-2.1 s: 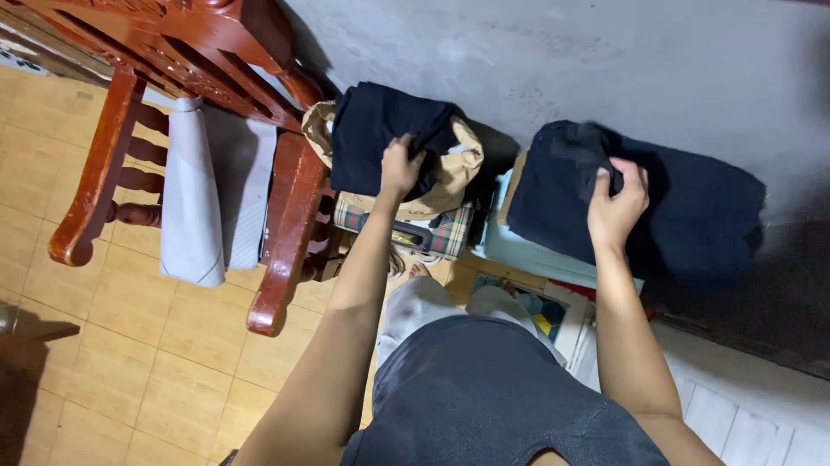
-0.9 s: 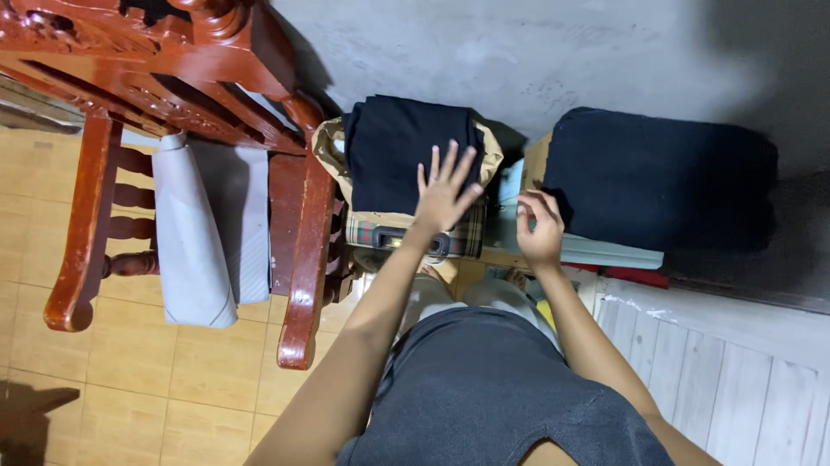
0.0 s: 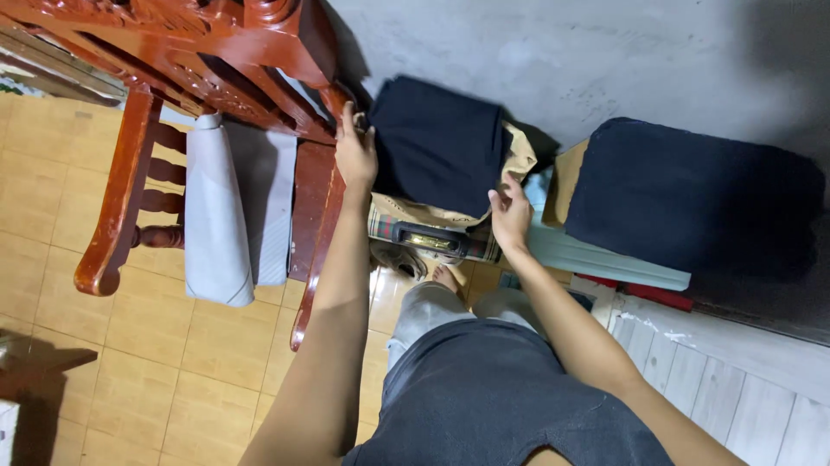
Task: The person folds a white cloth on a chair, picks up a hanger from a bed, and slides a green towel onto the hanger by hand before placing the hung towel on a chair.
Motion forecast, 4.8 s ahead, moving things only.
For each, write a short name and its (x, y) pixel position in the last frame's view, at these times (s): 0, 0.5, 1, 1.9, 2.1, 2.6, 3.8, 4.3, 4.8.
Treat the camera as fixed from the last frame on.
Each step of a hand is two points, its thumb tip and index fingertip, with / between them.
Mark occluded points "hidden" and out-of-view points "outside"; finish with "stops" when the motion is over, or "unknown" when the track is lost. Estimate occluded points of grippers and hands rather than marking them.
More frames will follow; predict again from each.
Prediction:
folded dark navy garment: (436, 145) (432, 146) (428, 153) (440, 192) (440, 192) hidden hidden hidden hidden
left hand: (371, 128)/(347, 102) (437, 156)/(403, 115) (424, 189)/(393, 165) (394, 425)/(370, 420) outside outside outside (22, 461)/(19, 439) outside/(13, 300)
right hand: (491, 190)/(505, 173) (438, 175)/(448, 136) (461, 205)/(477, 166) (429, 303)/(411, 316) (371, 345)/(356, 357) (269, 465)/outside (67, 399)/(62, 413) (127, 314)/(123, 318) (175, 227)/(183, 230)

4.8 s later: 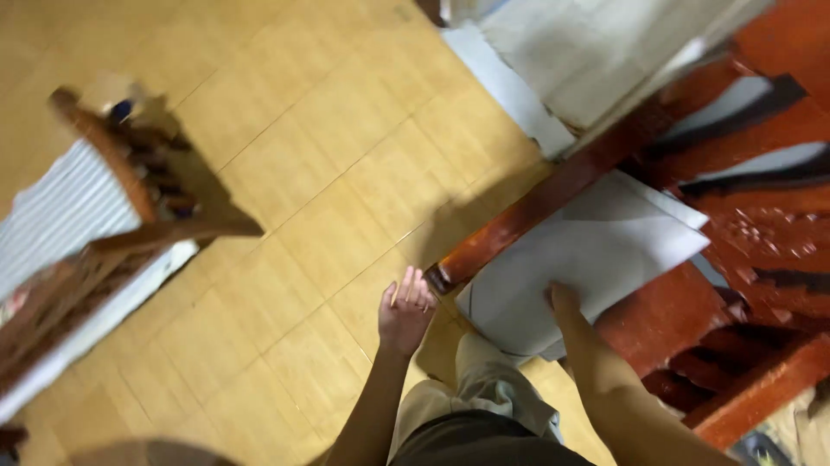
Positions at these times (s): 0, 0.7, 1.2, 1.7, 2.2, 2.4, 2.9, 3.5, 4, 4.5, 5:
folded white-grey cloth mat: (581, 263) (571, 262) (543, 264) (487, 201) (489, 88) (507, 17) outside outside outside outside outside
left hand: (393, 282)/(409, 266) (417, 214)/(434, 206) (331, 126)/(350, 123) (302, 26)/(324, 21) outside outside outside unknown
right hand: (545, 268)/(546, 274) (593, 262)/(623, 275) (500, 257)/(529, 273) (413, 189)/(446, 193) outside outside outside outside outside outside outside

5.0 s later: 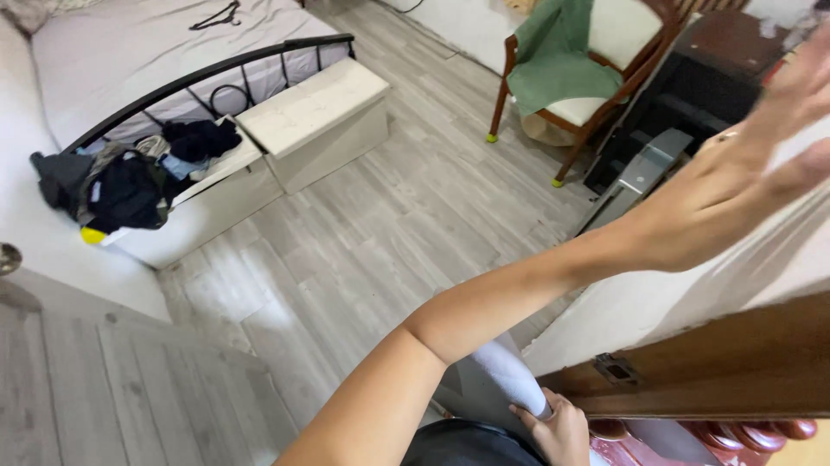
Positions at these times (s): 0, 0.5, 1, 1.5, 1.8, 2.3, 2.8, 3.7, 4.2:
folded white-grey cloth mat: (495, 382) (444, 357) (404, 316) (409, 285) (409, 231) (391, 188) (343, 107) (315, 99) (315, 99)
left hand: (823, 160)/outside (457, 384)/(457, 336) (380, 297)/(386, 283) (351, 240)/(357, 232) (359, 175)/(362, 169) (339, 137)/(341, 131) (283, 47)/(278, 38) (322, 64)/(322, 73) (294, 53)/(294, 69)
right hand: (511, 405)/(529, 393) (472, 379)/(473, 362) (398, 300)/(407, 289) (421, 262)/(431, 239) (440, 196)/(444, 177) (418, 131)/(417, 127) (360, 21)/(350, 10) (332, 54)/(332, 61) (308, 52)/(306, 58)

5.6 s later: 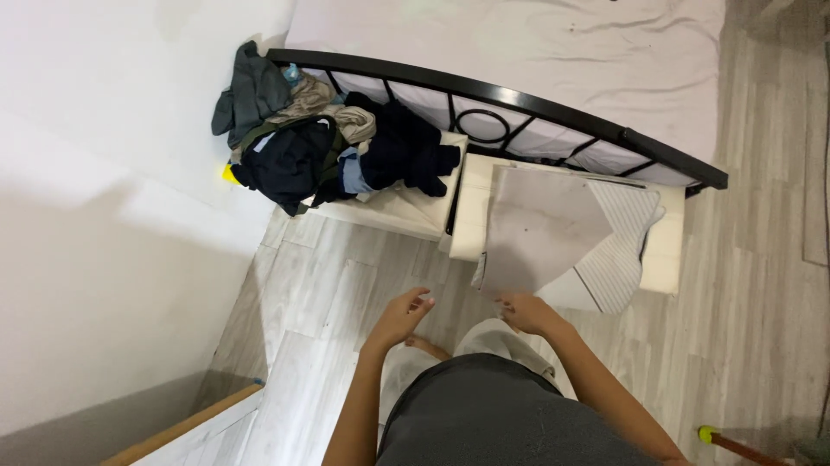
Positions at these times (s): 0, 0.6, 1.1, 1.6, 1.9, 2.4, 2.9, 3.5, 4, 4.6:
left hand: (432, 302)/(427, 292) (418, 239)/(447, 231) (602, 236)/(644, 234) (772, 329)/(777, 327) outside outside outside outside outside outside
right hand: (502, 315)/(497, 301) (580, 274)/(552, 264) outside/(807, 342) outside outside outside outside outside outside outside

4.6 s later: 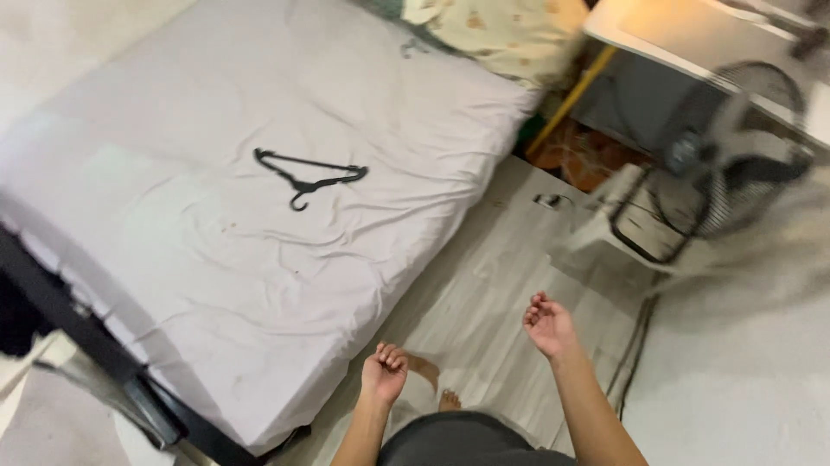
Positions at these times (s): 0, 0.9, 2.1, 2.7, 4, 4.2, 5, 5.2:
black plastic hanger: (309, 175) (309, 175) (304, 173) (330, 186) outside outside outside outside
left hand: (387, 345)/(381, 347) (303, 315)/(307, 321) (356, 301)/(351, 302) (358, 324)/(351, 317) outside outside outside outside
right hand: (543, 301)/(543, 293) (414, 176)/(408, 174) (346, 188)/(344, 184) (361, 218)/(360, 207) outside outside outside outside

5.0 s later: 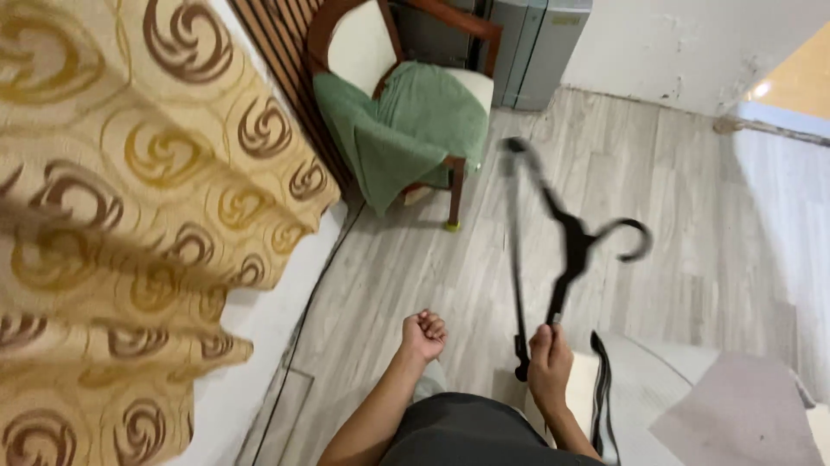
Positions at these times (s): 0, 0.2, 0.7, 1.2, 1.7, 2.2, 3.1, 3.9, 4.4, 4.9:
black plastic hanger: (555, 249) (573, 207) (505, 194) (549, 171) (563, 52) outside outside outside outside hidden
green towel: (402, 129) (402, 129) (402, 129) (402, 129) (394, 155) (394, 161) (400, 171) (399, 156) (429, 115) (547, 157)
left hand: (429, 316)/(422, 319) (417, 264)/(411, 265) (424, 220)/(425, 213) (456, 149)/(458, 151) (433, 128)/(443, 140) (416, 117)/(422, 138) (428, 138)/(448, 162) (458, 97)/(458, 98) (520, 1)/(505, 6) outside
right hand: (543, 324)/(535, 339) (547, 258)/(536, 275) (506, 198)/(503, 208) (577, 139)/(578, 148) (592, 5)/(584, 11) outside outside outside/(468, 1) (479, 22)/(477, 30) (518, 101)/(508, 106)

